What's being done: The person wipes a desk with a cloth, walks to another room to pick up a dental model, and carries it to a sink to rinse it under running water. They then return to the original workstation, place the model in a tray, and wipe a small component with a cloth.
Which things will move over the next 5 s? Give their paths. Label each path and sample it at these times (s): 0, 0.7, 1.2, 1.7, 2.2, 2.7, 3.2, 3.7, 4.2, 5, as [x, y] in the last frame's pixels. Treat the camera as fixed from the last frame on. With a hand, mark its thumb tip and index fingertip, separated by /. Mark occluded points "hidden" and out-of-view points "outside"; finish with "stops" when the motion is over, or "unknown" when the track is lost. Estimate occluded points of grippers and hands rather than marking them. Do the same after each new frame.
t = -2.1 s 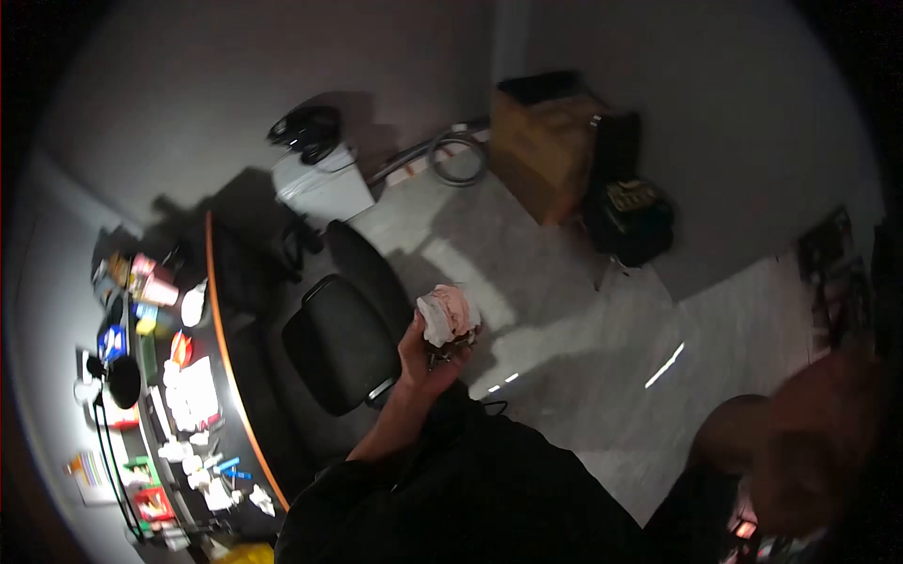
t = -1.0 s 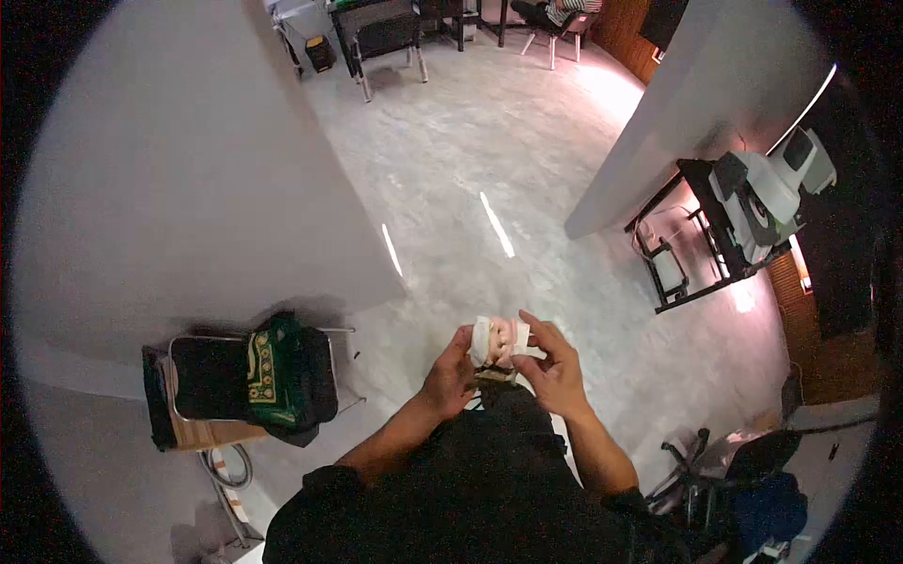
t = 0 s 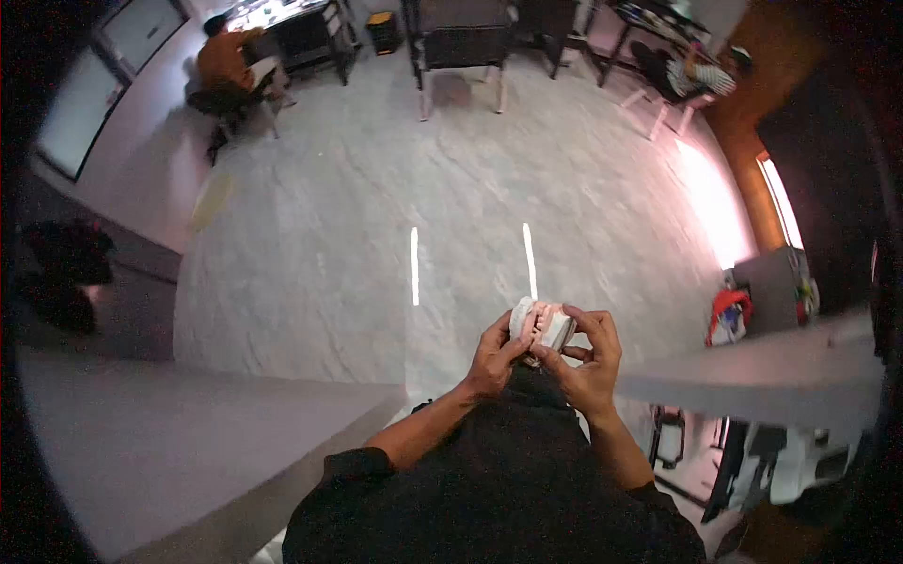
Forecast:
dental model on metal articulator: [540, 329] [407, 224] [478, 273] [476, 287] [344, 333] [306, 362] [252, 330] [300, 387] [295, 399] [250, 475]
dark gray door with sign: [92, 289] [92, 289] [92, 289] [92, 289] [92, 289] outside outside outside [362, 537] [369, 508]
left hand: [524, 337]/[537, 312] [395, 250]/[389, 236] [464, 295]/[442, 282] [473, 328]/[455, 316] [342, 367]/[328, 354] [303, 393]/[290, 389] [243, 370]/[236, 355] [283, 437]/[266, 423] [313, 442]/[307, 435] [252, 456]/[287, 470]
right hand: [536, 350]/[563, 309] [404, 227]/[380, 200] [495, 275]/[469, 248] [502, 268]/[484, 262] [215, 399]/[200, 411] [241, 474]/[224, 495] [277, 428]/[262, 456] [268, 467]/[273, 470] [278, 389]/[306, 385] [292, 320]/[312, 316]

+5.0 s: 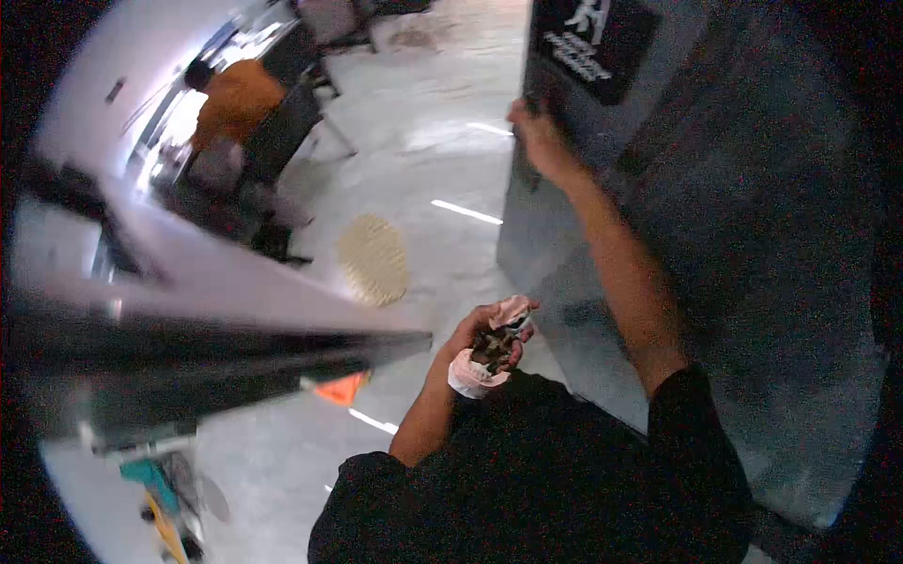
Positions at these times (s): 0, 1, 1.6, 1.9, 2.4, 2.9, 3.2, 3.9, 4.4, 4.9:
dental model on metal articulator: [492, 348] [520, 375] [508, 388] [501, 401] [413, 471] [405, 522] [359, 557] outside outside outside
dark gray door with sign: [656, 211] [561, 71] [570, 109] hidden hidden hidden hidden hidden hidden hidden
left hand: [495, 306]/[532, 307] [486, 388]/[477, 361] [478, 407]/[463, 376] [474, 422]/[457, 394] [391, 489]/[373, 465] [401, 541]/[381, 526] outside/[341, 558] outside outside outside
right hand: [516, 106]/[510, 121] [472, 19]/[467, 28] [479, 98]/[479, 92] [405, 322]/[396, 321] [456, 228]/[457, 225] [323, 400]/[325, 396] [298, 474]/[300, 470] [263, 491]/[265, 489] outside outside

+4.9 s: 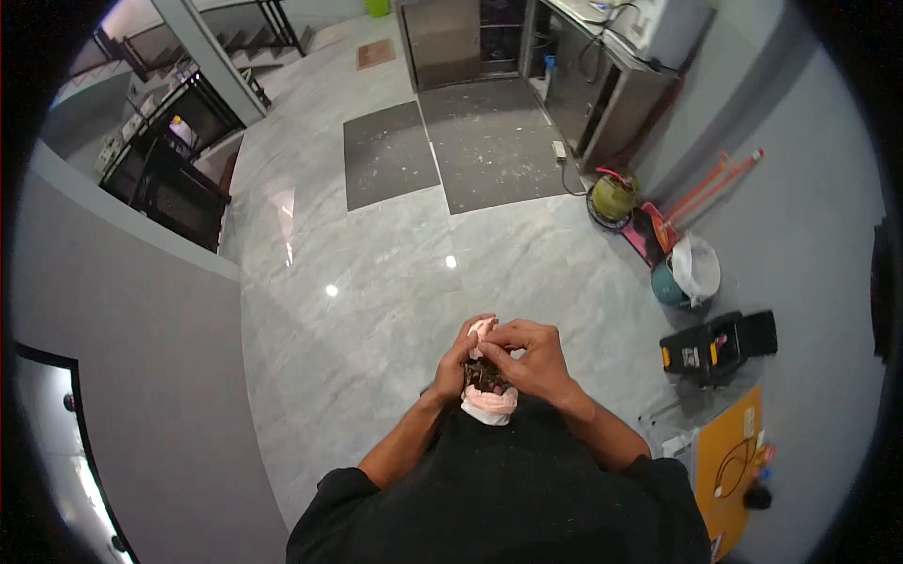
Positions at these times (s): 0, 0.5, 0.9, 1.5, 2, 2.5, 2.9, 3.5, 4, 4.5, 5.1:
dental model on metal articulator: [487, 375] [488, 75] [494, 14] outside outside outside outside outside outside stops
small pink denture piece: hidden [484, 66] [492, 12] outside outside outside outside outside outside stops
left hand: [468, 329]/[486, 315] [477, 62]/[477, 61] [488, 10]/[487, 7] outside outside outside outside outside outside stops
right hand: [486, 348]/[487, 341] [487, 67]/[488, 70] [495, 12]/[495, 13] outside outside outside outside outside outside stops

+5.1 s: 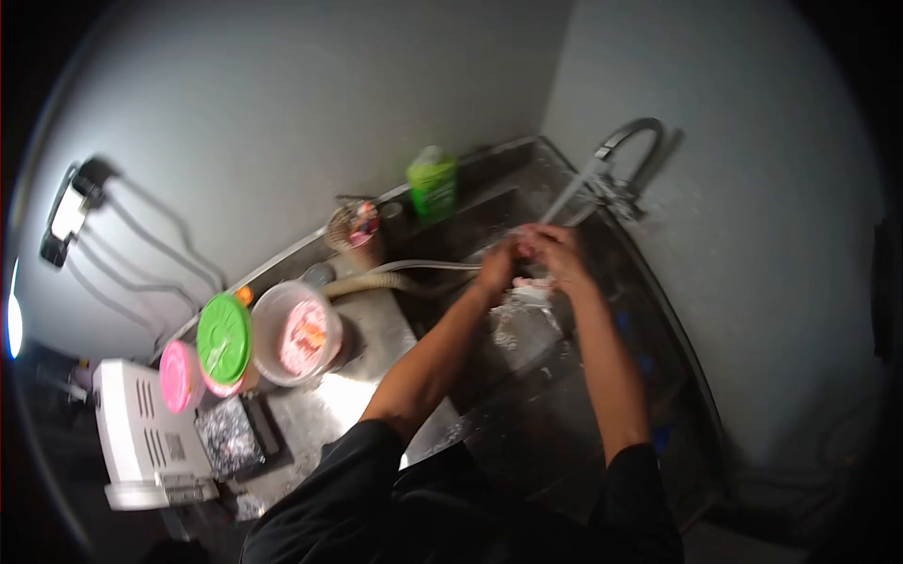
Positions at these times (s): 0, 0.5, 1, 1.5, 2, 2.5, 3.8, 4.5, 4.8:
dental model on metal articulator: [529, 272] [485, 330] [433, 403] [373, 474] [366, 470] [370, 468] outside outside outside
left hand: [512, 234]/[528, 248] [460, 290]/[485, 297] [396, 367]/[429, 354] [329, 446]/[357, 425] [322, 444]/[349, 425] [324, 440]/[352, 421] outside/[274, 555] outside outside
right hand: [529, 232]/[524, 231] [623, 206]/[616, 202] [586, 223]/[581, 214] [606, 223]/[608, 213] [627, 219]/[630, 206] [564, 207]/[561, 199] [469, 327]/[467, 314] outside outside

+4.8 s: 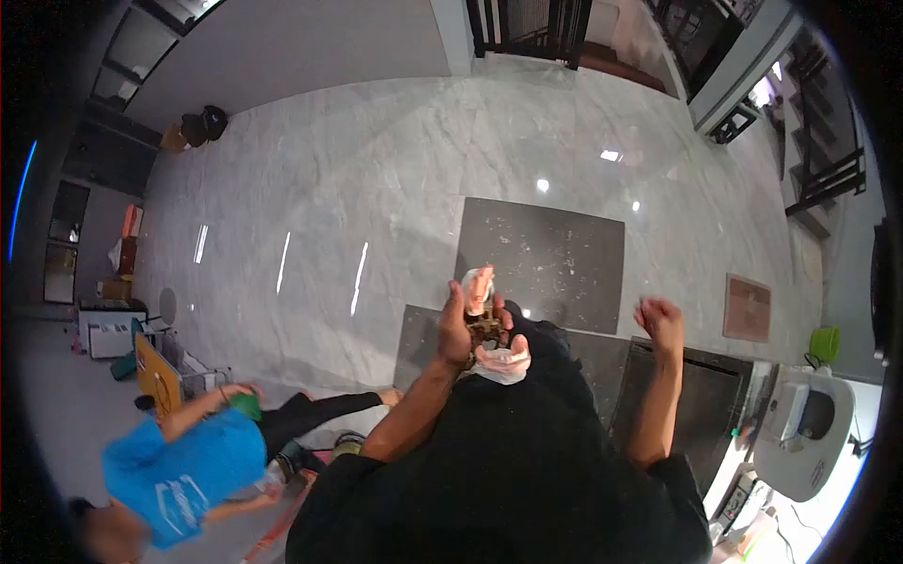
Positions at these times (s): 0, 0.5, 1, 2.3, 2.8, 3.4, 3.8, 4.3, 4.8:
dental model on metal articulator: [491, 326] [308, 188] [218, 144] [141, 153] [116, 179] [105, 194] [99, 194] stops
small pink denture piece: hidden [330, 135] [248, 92] hidden [111, 172] hidden hidden hidden hidden
left hand: [446, 287]/[497, 303] [277, 175]/[302, 165] [201, 148]/[212, 137] [137, 156]/[140, 158] [115, 176]/[117, 179] [103, 193]/[106, 197] [98, 193]/[99, 195] stops
right hand: [642, 304]/[637, 303] [328, 127]/[328, 129] [246, 89]/[248, 91] [136, 148]/[137, 149] [111, 170]/[112, 172] [112, 173]/[113, 173] [117, 171]/[118, 172] [106, 164]/[108, 165] [89, 179]/[90, 179]

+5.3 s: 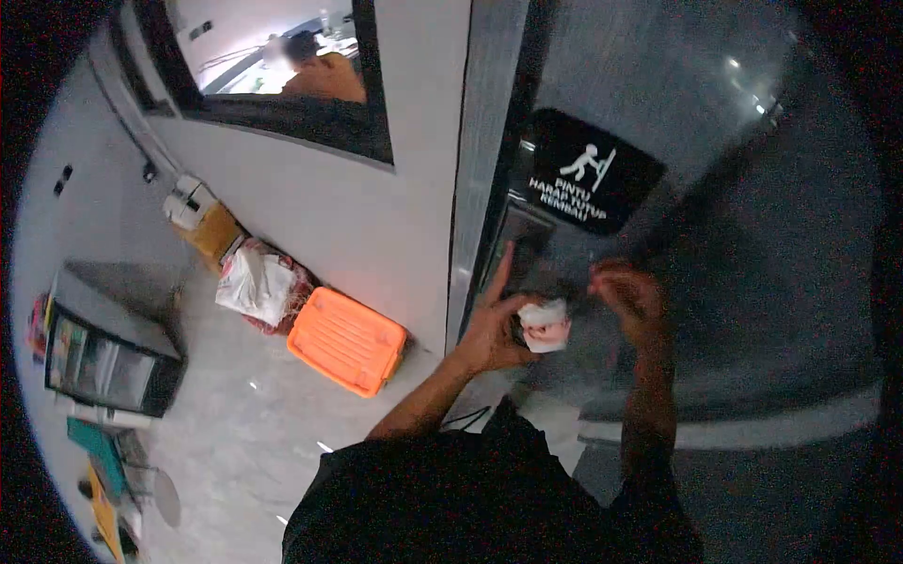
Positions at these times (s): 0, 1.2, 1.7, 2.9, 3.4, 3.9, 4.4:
dental model on metal articulator: [543, 326] [456, 351] [487, 327] [431, 437] [452, 373] [461, 333] [468, 329]
dark gray door with sign: [663, 226] [683, 296] [714, 398] outside [277, 538] [311, 523] [294, 499]
left hand: [534, 349]/[539, 303] [462, 371]/[456, 329] [489, 341]/[488, 305] [411, 447]/[442, 461] [437, 379]/[465, 393] [447, 329]/[474, 341] [454, 328]/[480, 332]
right hand: [601, 286]/[597, 280] [516, 276]/[514, 272] [541, 348]/[541, 339] [281, 516]/[276, 516] [235, 515]/[234, 521] [203, 500]/[196, 512] [236, 505]/[231, 504]

